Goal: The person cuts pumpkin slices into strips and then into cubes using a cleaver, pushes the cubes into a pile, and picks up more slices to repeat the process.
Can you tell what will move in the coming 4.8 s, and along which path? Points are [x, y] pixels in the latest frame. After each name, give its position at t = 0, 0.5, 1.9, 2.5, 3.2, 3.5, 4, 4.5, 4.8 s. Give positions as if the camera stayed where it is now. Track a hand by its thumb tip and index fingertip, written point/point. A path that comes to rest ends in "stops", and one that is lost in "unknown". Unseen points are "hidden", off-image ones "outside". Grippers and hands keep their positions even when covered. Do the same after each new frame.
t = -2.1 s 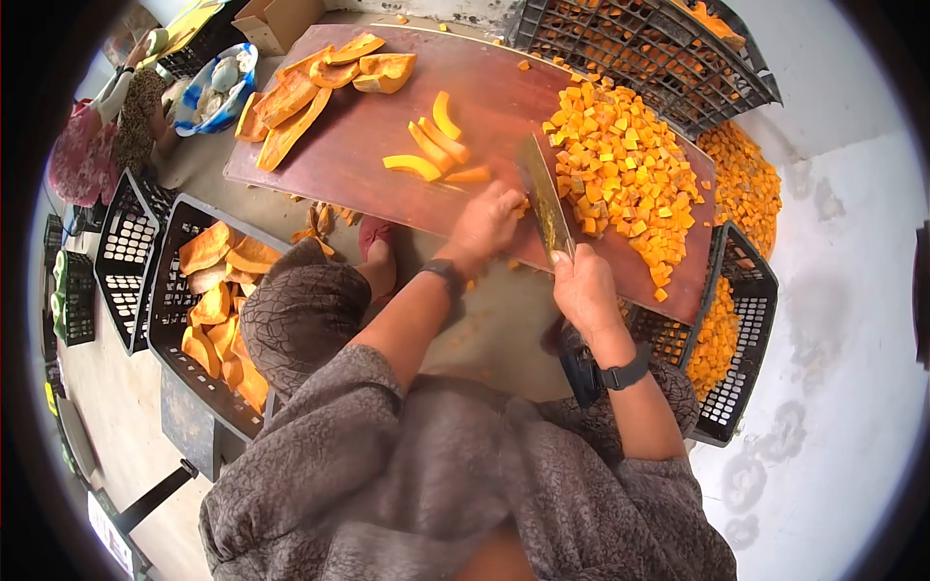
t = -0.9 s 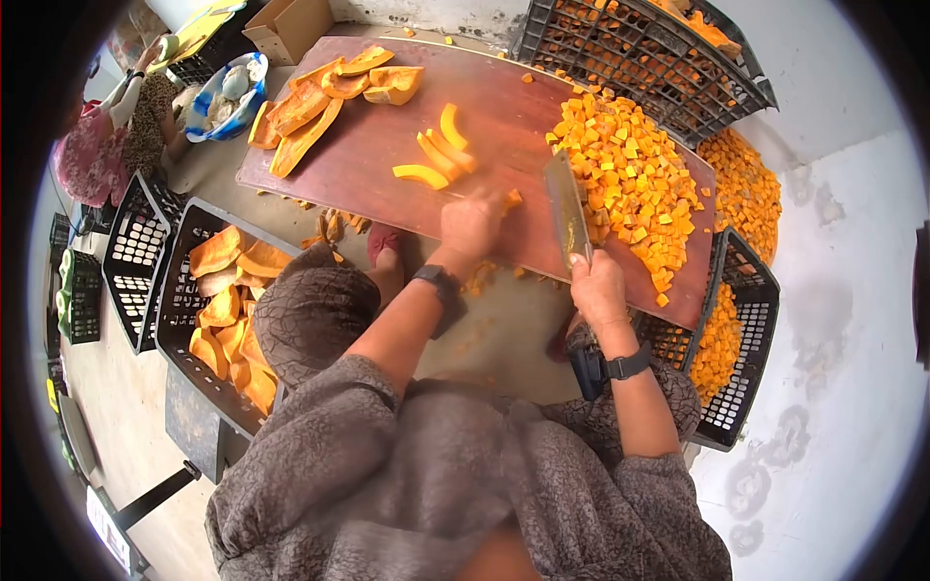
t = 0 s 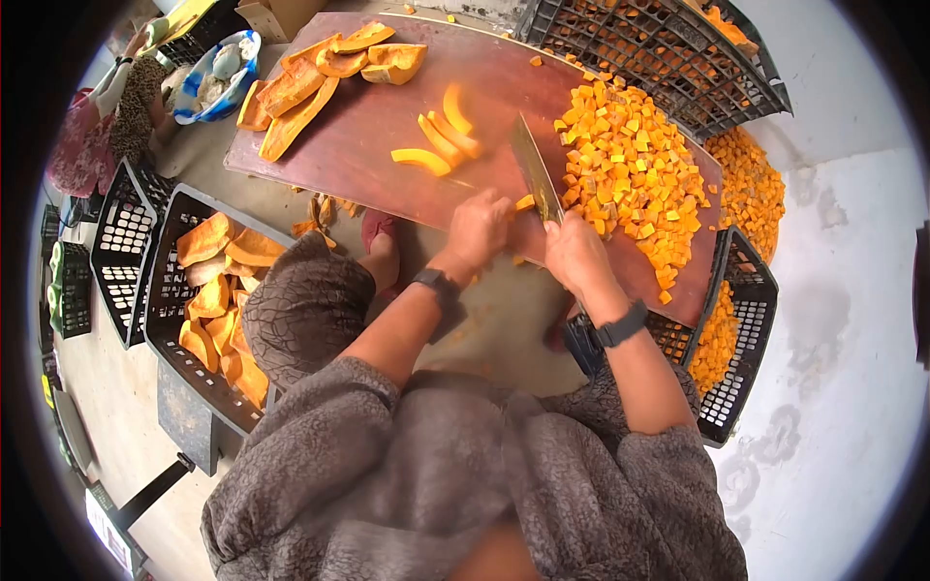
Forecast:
steel cleaver: [536, 170] [540, 172] [562, 190] [568, 156] [540, 193] [558, 145] [541, 192] [578, 200] [599, 170]
curved pumpkin strip: [421, 157] [421, 157] [421, 157] [421, 157] [421, 157] [421, 157] [421, 157] [448, 172] [506, 197]
left hand: [503, 218]/[508, 212] [506, 213]/[510, 210] [521, 217]/[521, 213] [518, 216]/[518, 215] [519, 223]/[519, 217] [517, 219]/[518, 214] [462, 184]/[466, 161] [421, 186]/[428, 164] [485, 213]/[490, 187]
right hand: [546, 223]/[559, 230] [550, 226]/[564, 233] [569, 244]/[580, 256] [570, 202]/[580, 215] [546, 255]/[561, 261] [561, 196]/[572, 207] [551, 252]/[565, 260] [587, 251]/[597, 259] [614, 215]/[621, 220]

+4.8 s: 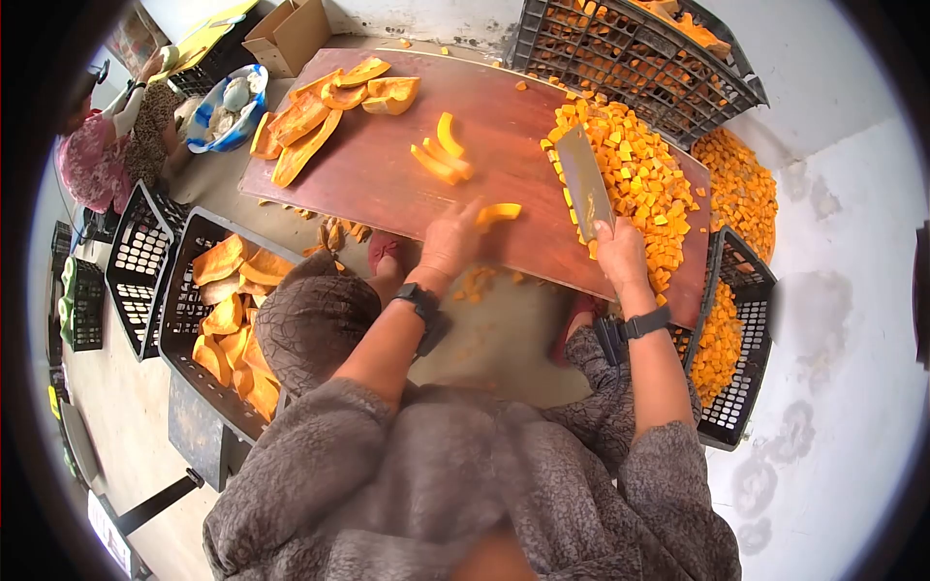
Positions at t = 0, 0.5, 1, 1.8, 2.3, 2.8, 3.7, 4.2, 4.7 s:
steel cleaver: [583, 182] [546, 206] [533, 208] [534, 201] [512, 177] [528, 196] [556, 180] [544, 224] [546, 212]
curved pumpkin strip: [433, 166] [433, 166] [433, 166] [433, 166] [433, 166] [433, 166] [433, 166] [439, 172] [494, 190]
left hand: [478, 227]/[481, 204] [497, 224]/[506, 211] [494, 229]/[497, 217] [498, 227]/[502, 221] [495, 232]/[498, 222] [497, 226]/[500, 221] [481, 212]/[485, 183] [422, 177]/[417, 152] [470, 212]/[473, 202]
right hand: [600, 222]/[609, 227] [561, 261]/[575, 266] [548, 264]/[564, 269] [550, 254]/[564, 260] [521, 225]/[536, 232] [541, 249]/[555, 260] [564, 231]/[569, 240] [557, 272]/[566, 281] [559, 265]/[571, 274]

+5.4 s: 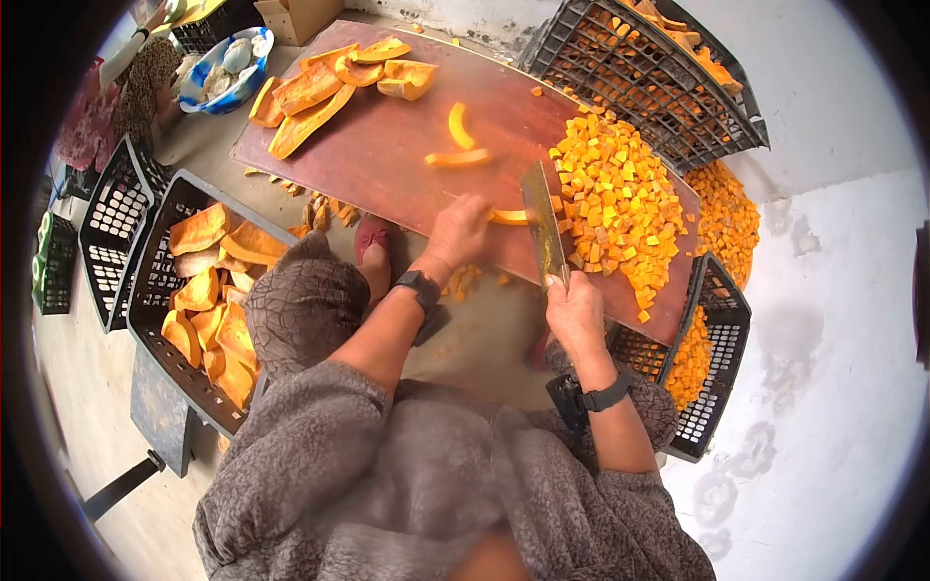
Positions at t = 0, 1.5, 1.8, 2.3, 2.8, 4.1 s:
steel cleaver: [542, 222] [534, 216] [528, 188] [536, 212] [529, 186] [544, 185]
left hand: [481, 214]/[485, 207] [491, 229]/[493, 220] [491, 230]/[493, 220] [496, 228]/[496, 221] [495, 228]/[495, 223] [487, 213]/[489, 203]
right hand: [552, 277]/[563, 286] [544, 270]/[558, 278] [534, 241]/[547, 250] [544, 268]/[558, 278] [532, 236]/[544, 243] [550, 241]/[558, 255]

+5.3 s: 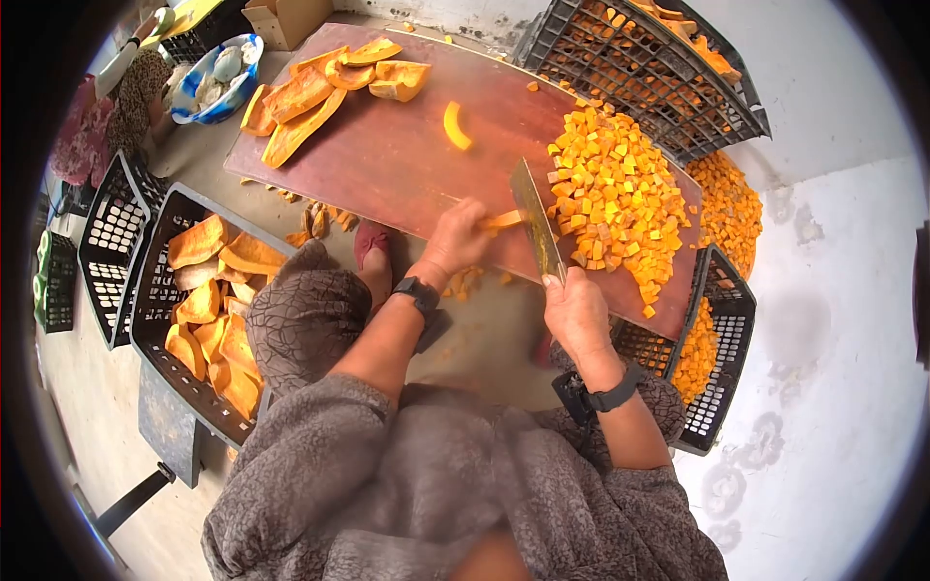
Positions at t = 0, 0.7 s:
steel cleaver: [536, 219] [550, 178]
right hand: [547, 277]/[563, 285] [548, 227]/[558, 234]

